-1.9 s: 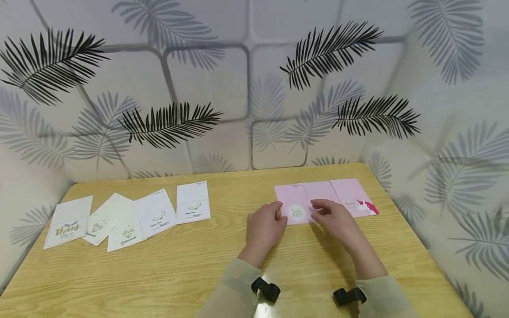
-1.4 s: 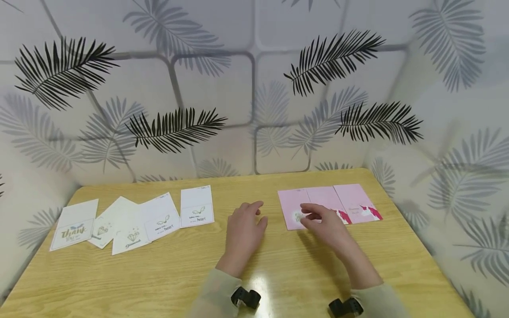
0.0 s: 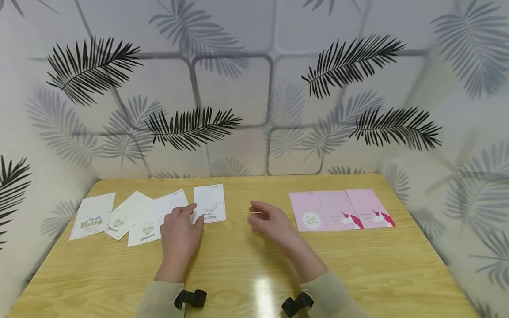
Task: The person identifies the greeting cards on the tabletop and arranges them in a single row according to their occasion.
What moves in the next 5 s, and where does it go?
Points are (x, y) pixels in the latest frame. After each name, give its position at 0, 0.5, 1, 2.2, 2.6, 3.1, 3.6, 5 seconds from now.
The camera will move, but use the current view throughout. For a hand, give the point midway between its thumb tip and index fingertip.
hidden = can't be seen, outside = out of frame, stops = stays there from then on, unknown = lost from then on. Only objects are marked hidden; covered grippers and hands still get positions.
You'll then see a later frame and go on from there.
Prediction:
white greeting card with 'follow your heart' text: (210, 203) (210, 203) (210, 203) (212, 202) (213, 202) (214, 200) (225, 199) (275, 204)
left hand: (205, 207) (202, 207) (203, 210) (204, 210) (204, 210) (205, 210) (215, 204) (263, 207)
right hand: (251, 205) (238, 203) (231, 206) (227, 204) (230, 203) (230, 204) (243, 202) (290, 206)

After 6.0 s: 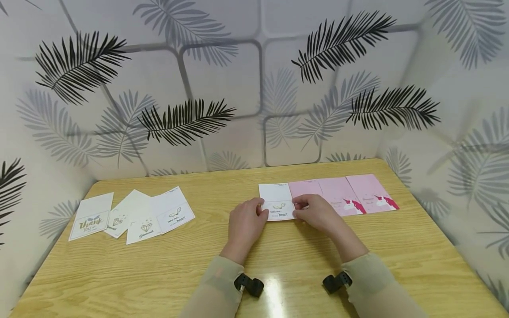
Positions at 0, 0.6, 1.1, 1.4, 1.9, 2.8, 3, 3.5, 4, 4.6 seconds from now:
left hand: (266, 204) (266, 204) (267, 204) (267, 204) (267, 204) (267, 204) (266, 203) (249, 197) (207, 199) (171, 208)
right hand: (291, 204) (291, 206) (290, 207) (289, 207) (289, 206) (293, 199) (296, 195) (282, 193) (252, 196) (222, 201)

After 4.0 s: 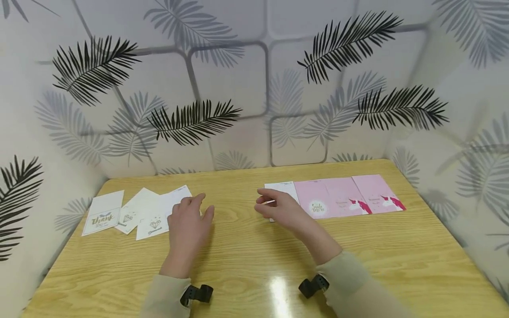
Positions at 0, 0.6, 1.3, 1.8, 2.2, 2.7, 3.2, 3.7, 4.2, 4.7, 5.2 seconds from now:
white greeting card with 'follow your heart' text: (175, 204) (175, 204) (175, 204) (175, 204) (175, 204) (178, 207) (180, 206) (182, 202) (184, 196) (204, 189) (229, 189)
left hand: (214, 198) (179, 206) (175, 210) (176, 213) (176, 216) (177, 215) (177, 215) (178, 213) (181, 205) (198, 197) (221, 195)
right hand: (258, 195) (228, 200) (212, 201) (207, 203) (203, 203) (201, 203) (202, 203) (204, 202) (208, 197) (226, 194) (249, 194)

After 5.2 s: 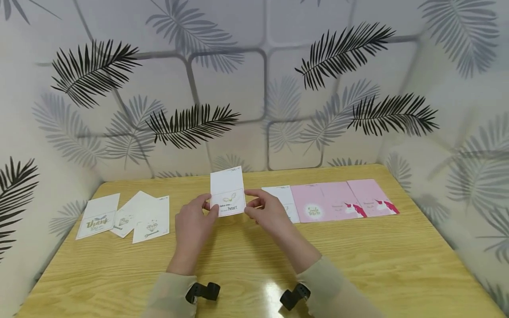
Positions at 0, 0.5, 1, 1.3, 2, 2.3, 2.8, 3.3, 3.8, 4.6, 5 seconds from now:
white greeting card with 'follow your heart' text: (227, 192) (243, 195) (247, 200) (248, 204) stops
left hand: (218, 198) (232, 201) (237, 203) (239, 206) stops
right hand: (246, 197) (261, 200) (264, 205) (264, 208) (265, 212) (264, 212) (263, 214) (263, 217) (263, 218) (263, 213) (264, 211)

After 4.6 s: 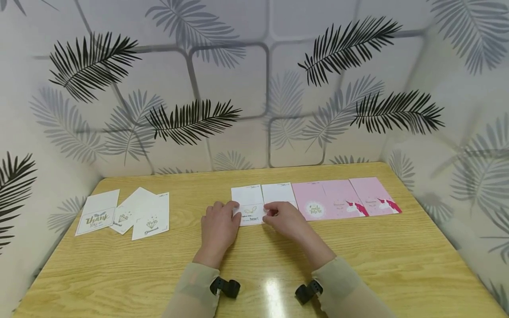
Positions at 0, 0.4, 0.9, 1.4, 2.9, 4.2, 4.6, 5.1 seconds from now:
left hand: (241, 206) (242, 207) (241, 209) (234, 203) (151, 213) (153, 219) stops
right hand: (264, 210) (265, 209) (264, 211) (262, 207) (194, 205) (178, 210) (175, 212) (174, 213)

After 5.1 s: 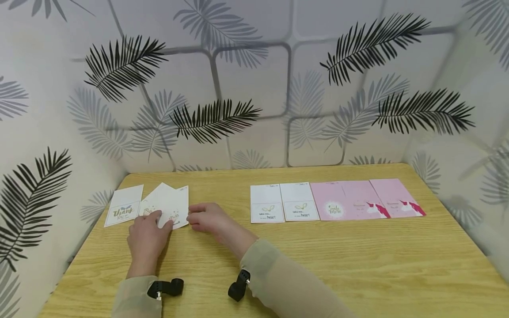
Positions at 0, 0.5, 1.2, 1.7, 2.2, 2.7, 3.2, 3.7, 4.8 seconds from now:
white greeting card with gold diamond design: (173, 208) (173, 207) (175, 202) (190, 194) (213, 190) (228, 195) (232, 201) (234, 204) (234, 205)
left hand: (174, 214) (175, 213) (173, 209) (184, 201) (204, 195) (220, 198) (224, 203) (225, 208) (226, 208)
right hand: (194, 209) (192, 212) (195, 211) (210, 205) (232, 201) (247, 202) (247, 208) stops

